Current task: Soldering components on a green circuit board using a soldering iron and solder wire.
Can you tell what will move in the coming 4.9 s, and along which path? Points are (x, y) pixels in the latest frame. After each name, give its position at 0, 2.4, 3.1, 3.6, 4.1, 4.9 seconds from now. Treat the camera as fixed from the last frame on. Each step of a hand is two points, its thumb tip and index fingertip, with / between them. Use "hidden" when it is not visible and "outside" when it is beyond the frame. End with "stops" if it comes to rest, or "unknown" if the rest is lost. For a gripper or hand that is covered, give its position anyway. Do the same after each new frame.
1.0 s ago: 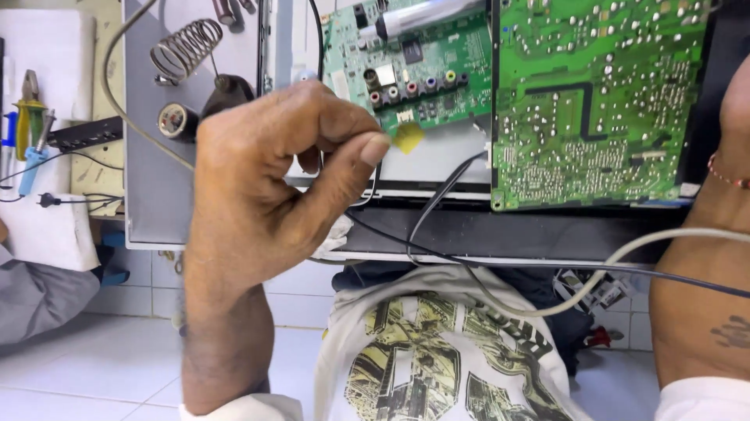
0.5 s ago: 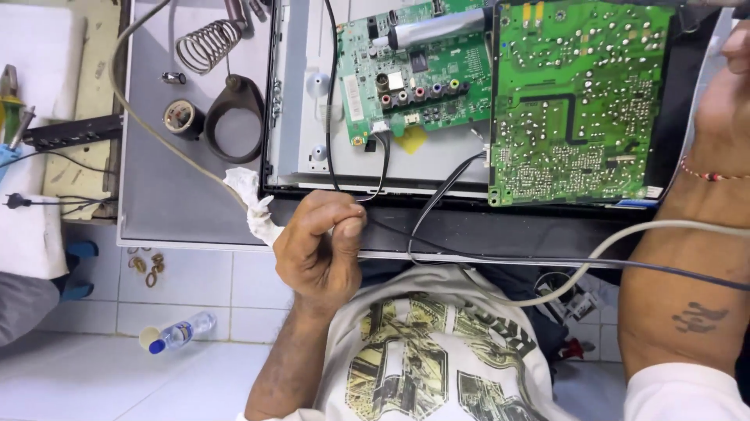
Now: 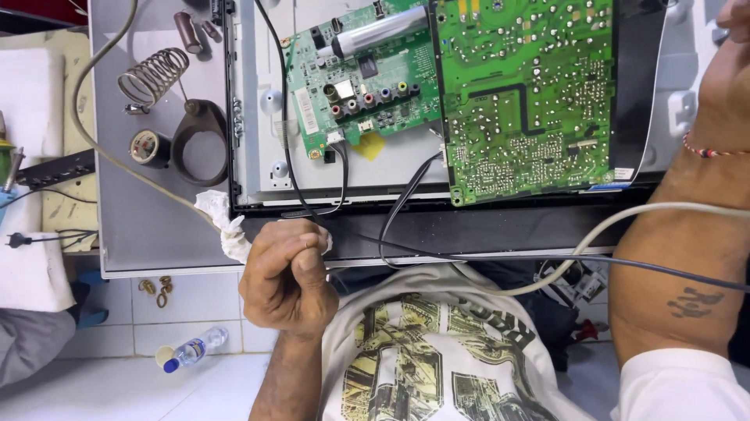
soldering iron: hidden (655, 188) (645, 115) (629, 126) (615, 135) (598, 136)
short piece of solder wire: hidden (414, 207) (410, 198) (420, 174) (415, 162) (416, 159)
left hand: (309, 250)/(315, 241) (405, 216)/(401, 208) (399, 205)/(397, 198) (409, 180)/(412, 175) (403, 169)/(408, 165) (404, 168)/(409, 164)

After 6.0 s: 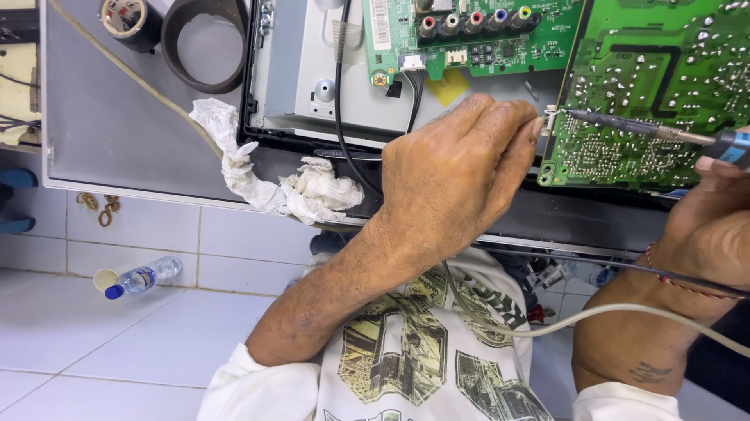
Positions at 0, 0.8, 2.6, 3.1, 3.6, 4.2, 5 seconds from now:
soldering iron: (677, 134) (677, 136) (677, 157) (672, 156) (673, 152) (676, 150) (678, 136)
short piece of solder wire: (550, 115) (550, 115) (543, 127) (543, 129) (543, 126) stops
right hand: outside/(737, 161) outside/(736, 156) outside outside/(729, 180) outside/(734, 172) outside/(738, 160) outside/(735, 163)

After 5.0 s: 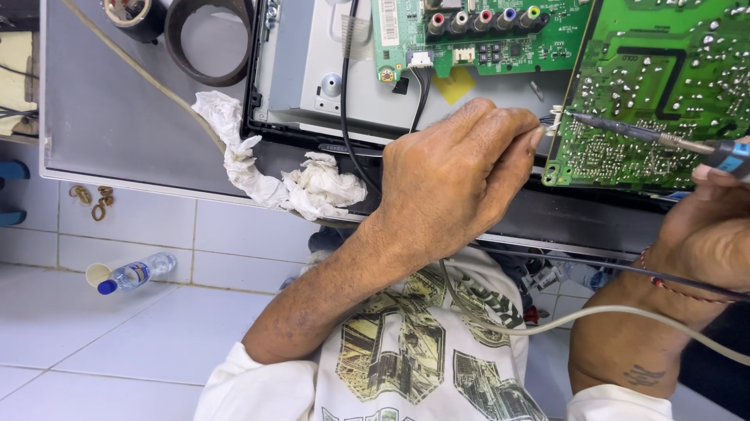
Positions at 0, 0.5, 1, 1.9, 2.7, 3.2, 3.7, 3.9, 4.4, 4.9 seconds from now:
soldering iron: (677, 141) (677, 139) (676, 139) (679, 143) (675, 143) (674, 140) (676, 140) (679, 141) (678, 140) (695, 137)

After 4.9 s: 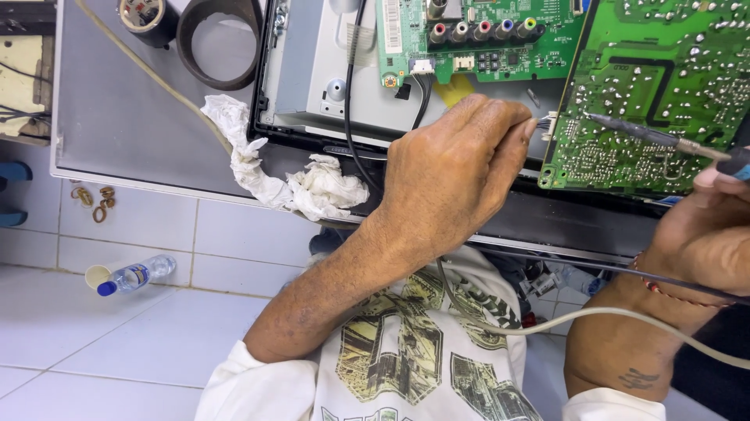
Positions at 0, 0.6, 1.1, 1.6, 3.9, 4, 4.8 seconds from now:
soldering iron: (687, 145) hidden hidden (684, 103) (690, 155) stops
short piece of solder wire: (544, 118) (575, 125) (579, 125) (579, 120) (613, 124) (621, 125) (621, 121)
left hand: (530, 128)/(522, 125) (559, 140)/(554, 133) (563, 137)/(557, 133) (563, 130)/(557, 126) (603, 131)/(590, 128) (611, 129)/(596, 129) (611, 125)/(592, 131)

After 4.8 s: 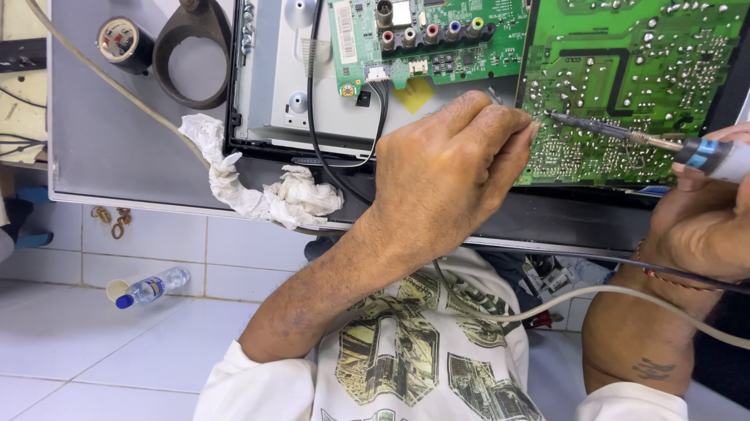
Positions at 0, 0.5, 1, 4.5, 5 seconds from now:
short piece of solder wire: (543, 119) (544, 118) (543, 118) (477, 101) (465, 100)
left hand: (532, 125)/(518, 131) (533, 128)/(519, 131) (534, 127)/(521, 132) (464, 113)/(464, 114) (450, 109)/(452, 106)
right hand: outside/(714, 170) (749, 172)/(712, 168) (749, 172)/(720, 156) unknown

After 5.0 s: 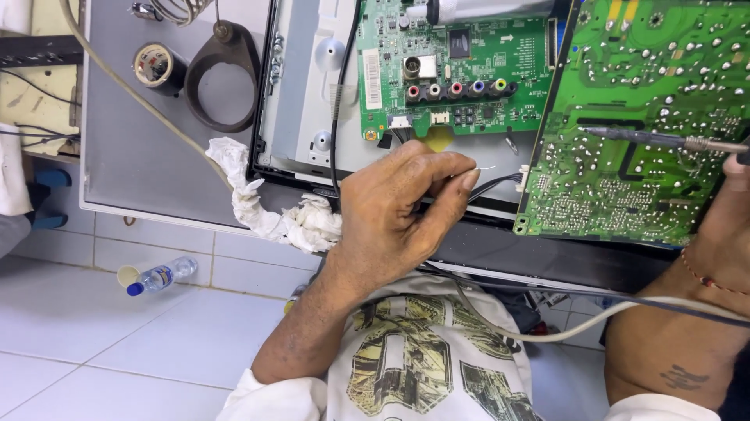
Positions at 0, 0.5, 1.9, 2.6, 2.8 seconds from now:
soldering iron: hidden hidden (686, 103) (683, 103) (683, 87)
short piece of solder wire: (485, 168) (555, 132) (571, 126) stops
left hand: (471, 176)/(472, 171) (535, 144)/(533, 132) (557, 137)/(546, 135) (555, 136)/(542, 139) (550, 137)/(542, 141)

